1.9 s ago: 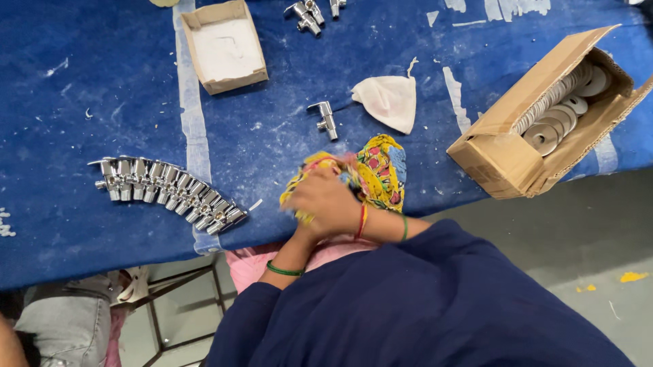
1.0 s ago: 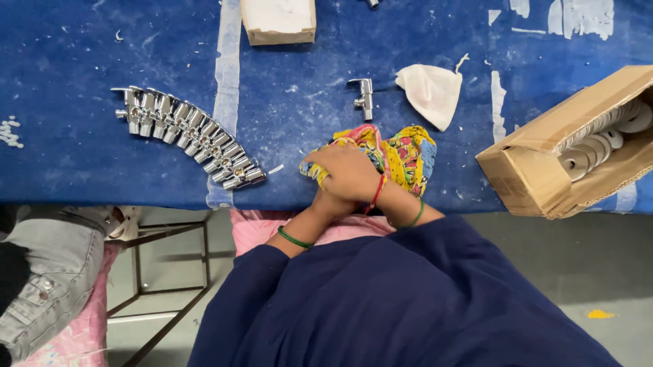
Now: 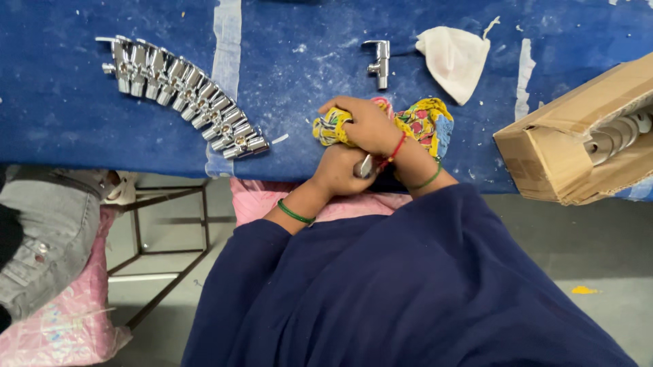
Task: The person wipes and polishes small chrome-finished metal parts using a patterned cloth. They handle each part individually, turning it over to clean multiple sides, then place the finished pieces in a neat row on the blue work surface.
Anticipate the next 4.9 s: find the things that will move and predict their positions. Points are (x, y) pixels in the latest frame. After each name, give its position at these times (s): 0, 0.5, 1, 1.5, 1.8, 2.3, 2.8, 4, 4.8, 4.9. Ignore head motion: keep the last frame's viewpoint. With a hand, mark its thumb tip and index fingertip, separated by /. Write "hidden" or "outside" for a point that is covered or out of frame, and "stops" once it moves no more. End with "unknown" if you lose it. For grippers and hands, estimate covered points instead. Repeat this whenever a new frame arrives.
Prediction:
yellow patterned cloth: (400, 124) (413, 128) (407, 118) (403, 120) (409, 127) (394, 114) (396, 119) (394, 119) (397, 111) (397, 109)
chrome angle valve: (364, 166) (355, 158) (347, 150) (342, 156) (339, 152) (333, 144) hidden (306, 105) (315, 120) (312, 120)
left hand: (377, 174)/(374, 164) (362, 159)/(367, 142) (360, 161)/(367, 150) (356, 157)/(360, 138) (349, 151)/(352, 130) (349, 150)/(351, 139) (281, 103)/(323, 85) (283, 99)/(308, 76) (287, 99)/(325, 78) (283, 98)/(325, 76)
right hand: (344, 129)/(323, 111) (360, 134)/(342, 115) (340, 117)/(317, 103) (322, 126)/(310, 106) (324, 139)/(313, 116) (318, 106)/(304, 92) (316, 133)/(306, 103) (327, 141)/(317, 109) (340, 115)/(334, 112) (342, 116)/(335, 114)

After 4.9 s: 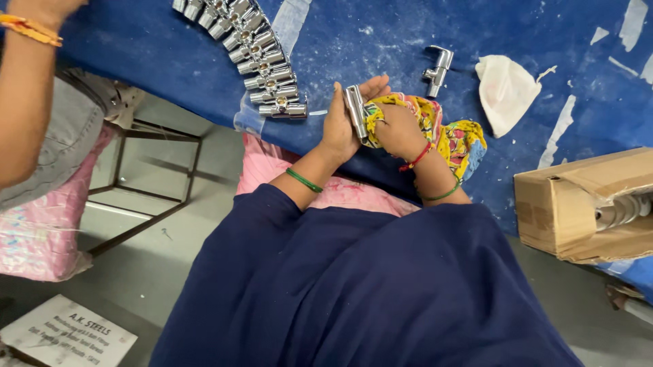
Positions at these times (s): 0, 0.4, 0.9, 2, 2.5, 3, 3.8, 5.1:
yellow patterned cloth: (433, 131) (412, 115) (410, 102) (401, 133) (387, 123) (390, 104) (483, 106) (403, 106)
chrome angle valve: (357, 112) (366, 87) (362, 133) (297, 124) (305, 110) (301, 63) (301, 54) (301, 54)
chrome angle valve: (439, 71) (439, 71) (439, 71) (439, 71) (439, 71) (439, 71) (439, 71) (366, 103)
row of chrome angle valves: (249, 44) (249, 44) (249, 44) (249, 63) (247, 57) (244, 20) outside outside
left hand: (336, 82)/(381, 77) (358, 86)/(367, 68) (356, 148)/(357, 126) (294, 140)/(246, 79) (307, 123)/(243, 76) (303, 73)/(230, 30) (367, 114)/(362, 82) (356, 74)/(375, 81)
right hand: (379, 121)/(372, 116) (409, 81)/(396, 80) (421, 64)/(405, 63) (342, 141)/(334, 91) (328, 118)/(303, 80) (323, 76)/(308, 38) (543, 98)/(543, 73) (410, 87)/(406, 70)

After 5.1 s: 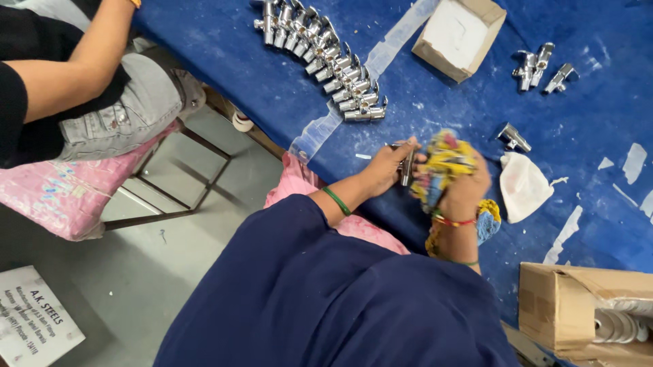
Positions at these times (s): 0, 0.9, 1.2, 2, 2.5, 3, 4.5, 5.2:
yellow patterned cloth: (447, 173) (456, 195) (454, 198) (451, 200) (456, 200) (459, 208) (445, 186) (460, 196)
chrome angle valve: (407, 165) (412, 164) (407, 156) (398, 163) (391, 168) (387, 172) (423, 203) hidden
left hand: (411, 139)/(422, 149) (410, 151)/(428, 152) (401, 144)/(421, 142) (392, 144)/(417, 142) (396, 146)/(426, 149) (393, 147)/(424, 152) (423, 216)/(423, 203) (428, 216)/(430, 208)
right hand: (457, 160)/(457, 146) (432, 149)/(427, 143) (412, 158)/(417, 147) (417, 168)/(413, 148) (420, 177)/(415, 158) (421, 182)/(411, 171) (437, 176)/(427, 153) (405, 197)/(403, 177)

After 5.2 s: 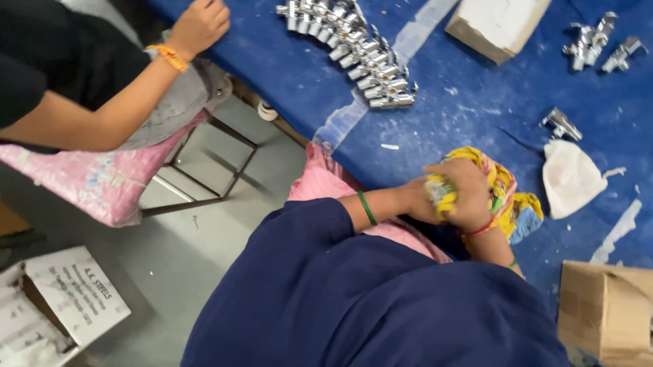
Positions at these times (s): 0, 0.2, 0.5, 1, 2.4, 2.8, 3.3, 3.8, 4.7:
yellow patterned cloth: (492, 192) (500, 193) (501, 196) (498, 205) (500, 207) (498, 207) (493, 202) (546, 191) (494, 181)
chrome angle valve: hidden hidden hidden (444, 211) (427, 147) (416, 123) (408, 116) stops
left hand: (457, 211)/(459, 204) (455, 215)/(456, 206) (445, 205)/(455, 199) (461, 222)/(461, 217) (421, 156)/(426, 143) (407, 125)/(410, 117) (430, 159)/(436, 152) (419, 147)/(423, 140) (416, 160)/(420, 133)
right hand: (430, 192)/(429, 171) (436, 182)/(434, 165) (430, 193)/(427, 172) (443, 169)/(443, 160) (454, 166)/(454, 161) (453, 166)/(452, 161) (444, 169)/(447, 160) (616, 150)/(624, 142) (444, 148)/(453, 124)

